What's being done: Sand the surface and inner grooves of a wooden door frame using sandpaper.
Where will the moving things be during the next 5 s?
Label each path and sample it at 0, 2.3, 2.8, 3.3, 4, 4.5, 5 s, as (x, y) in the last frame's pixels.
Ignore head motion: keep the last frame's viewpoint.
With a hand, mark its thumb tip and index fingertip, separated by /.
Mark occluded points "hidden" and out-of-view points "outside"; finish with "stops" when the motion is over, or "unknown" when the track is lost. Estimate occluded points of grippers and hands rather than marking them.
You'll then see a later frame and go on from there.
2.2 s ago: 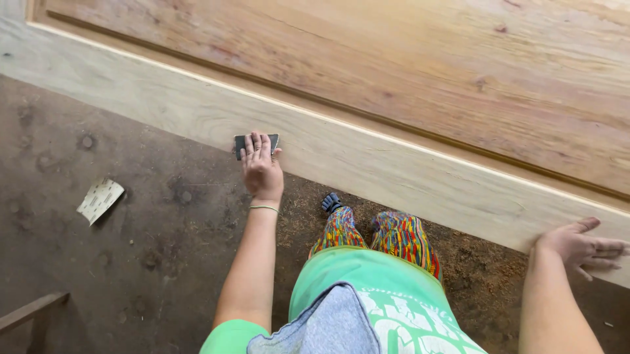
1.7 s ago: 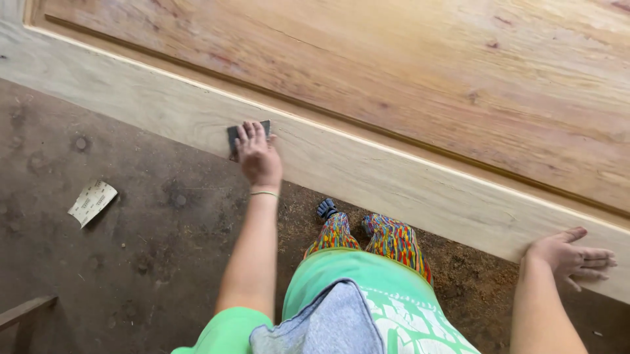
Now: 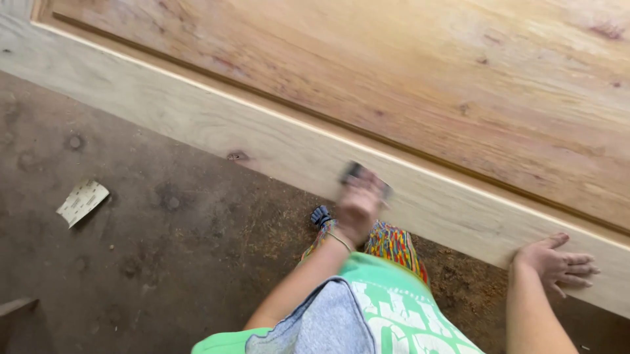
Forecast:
small dark folded sandpaper: (365, 181) (212, 112) (156, 94) (139, 79) (60, 62) (105, 100) (160, 127)
left hand: (364, 193)/(362, 174) (243, 113)/(227, 103) (173, 99)/(176, 87) (134, 80)/(135, 64) (84, 61)/(74, 49) (129, 106)/(128, 97) (171, 133)/(166, 117)

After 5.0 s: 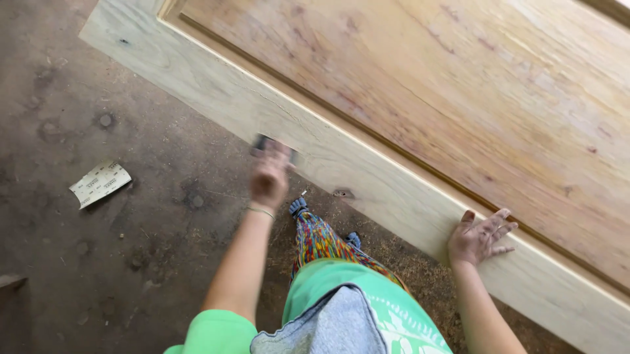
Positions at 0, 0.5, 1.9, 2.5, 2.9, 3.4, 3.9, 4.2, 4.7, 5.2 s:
small dark folded sandpaper: (275, 150) (348, 171) (260, 143) (196, 95) (165, 61) (158, 38) (175, 50) (288, 112) (275, 112) (159, 70)
left hand: (283, 158)/(283, 142) (355, 181)/(360, 175) (276, 147)/(272, 135) (217, 107)/(208, 88) (188, 69)/(184, 57) (181, 43)/(181, 37) (206, 59)/(197, 52) (296, 127)/(295, 105) (282, 130)/(282, 110) (183, 79)/(173, 67)
right hand: (474, 210)/(507, 211) (472, 212)/(501, 210) (477, 226)/(518, 232) (421, 183)/(461, 205) (421, 179)/(460, 204) (420, 179)/(459, 206) (420, 184)/(457, 211) (418, 183)/(456, 209) (421, 186)/(458, 210) (428, 187)/(468, 212)

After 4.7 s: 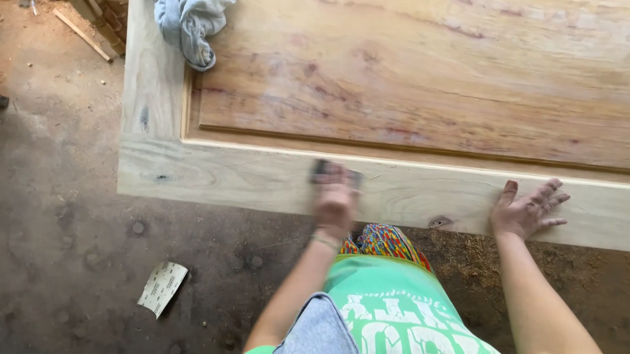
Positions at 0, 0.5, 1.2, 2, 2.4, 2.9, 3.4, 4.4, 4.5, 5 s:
small dark folded sandpaper: (336, 175) (213, 192) (199, 212) (195, 204) (277, 189) (243, 198) (287, 201) (124, 152) (139, 159) (111, 154)
left hand: (351, 189)/(341, 170) (238, 189)/(222, 181) (217, 207)/(199, 199) (213, 200)/(195, 193) (288, 194)/(283, 180) (269, 193)/(250, 182) (290, 210)/(275, 195) (132, 199)/(112, 194) (129, 203)/(120, 196) (125, 203)/(119, 196)
right hand: (518, 181)/(559, 184) (532, 181)/(574, 183) (528, 190)/(568, 200) (538, 179)/(567, 196) (534, 167)/(565, 184) (537, 180)/(575, 178) (354, 224)/(345, 193) (120, 198)/(114, 160) (135, 204)/(131, 165) (112, 196)/(102, 161)

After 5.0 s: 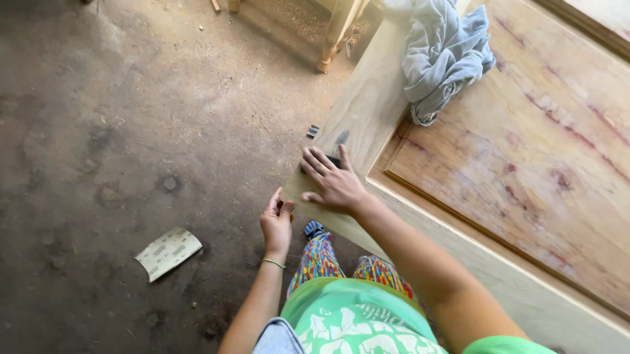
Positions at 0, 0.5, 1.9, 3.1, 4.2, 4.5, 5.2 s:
small dark folded sandpaper: (323, 164) (351, 192) (335, 177) (322, 197) (295, 186) (371, 231) (377, 204)
left hand: (291, 202)/(281, 188) (292, 202)/(284, 188) (291, 200)/(285, 185) (280, 194)/(281, 185) (282, 205)/(281, 194) (250, 223)/(249, 210) (276, 231)/(273, 214)
right hand: (306, 203)/(306, 162) (328, 230)/(329, 186) (310, 220)/(315, 174) (300, 241)/(301, 194) (279, 238)/(276, 189) (342, 270)/(349, 221) (343, 237)/(355, 193)

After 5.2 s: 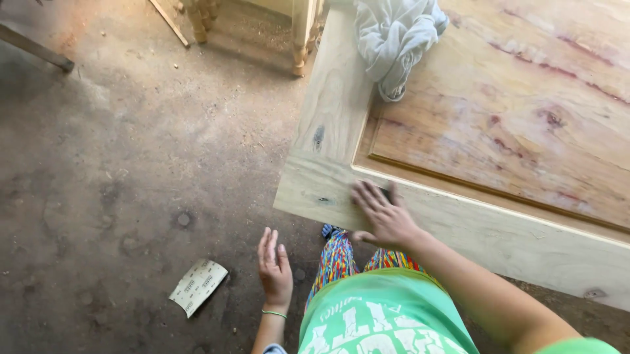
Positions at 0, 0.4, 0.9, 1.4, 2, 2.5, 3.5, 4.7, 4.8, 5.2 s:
small dark folded sandpaper: (374, 196) (348, 179) (381, 178) (438, 207) (510, 237) (594, 254) (550, 217) (460, 180) (461, 181) (425, 172)
left hand: (282, 247)/(276, 231) (320, 242)/(319, 225) (357, 226)/(358, 209) (364, 227)/(364, 210) (395, 226)/(386, 197) (396, 225)/(384, 195) (338, 192)/(323, 207) (343, 196)/(336, 210) stops
right hand: (349, 236)/(350, 191) (332, 217)/(328, 178) (365, 222)/(364, 178) (406, 240)/(423, 196) (470, 239)/(498, 217) (555, 244)/(578, 233) (543, 221)/(549, 208) (457, 188)/(455, 173) (459, 188)/(456, 173) (426, 178)/(429, 167)

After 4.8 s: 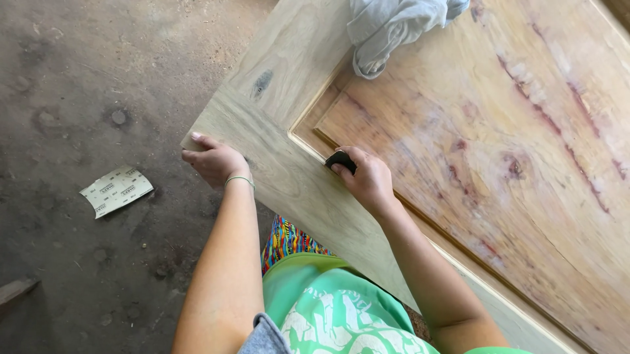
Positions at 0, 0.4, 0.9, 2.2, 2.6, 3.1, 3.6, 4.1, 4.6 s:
small dark folded sandpaper: (341, 161) (305, 138) (301, 136) (351, 171) (321, 151) (317, 147) (374, 202) (313, 156) (371, 212)
right hand: (335, 168)/(339, 151) (304, 145)/(311, 134) (300, 144)/(306, 134) (343, 177)/(350, 164) (315, 159)/(325, 147) (312, 156)/(324, 149) (375, 210)/(374, 189) (327, 163)/(317, 152) (374, 214)/(366, 203)

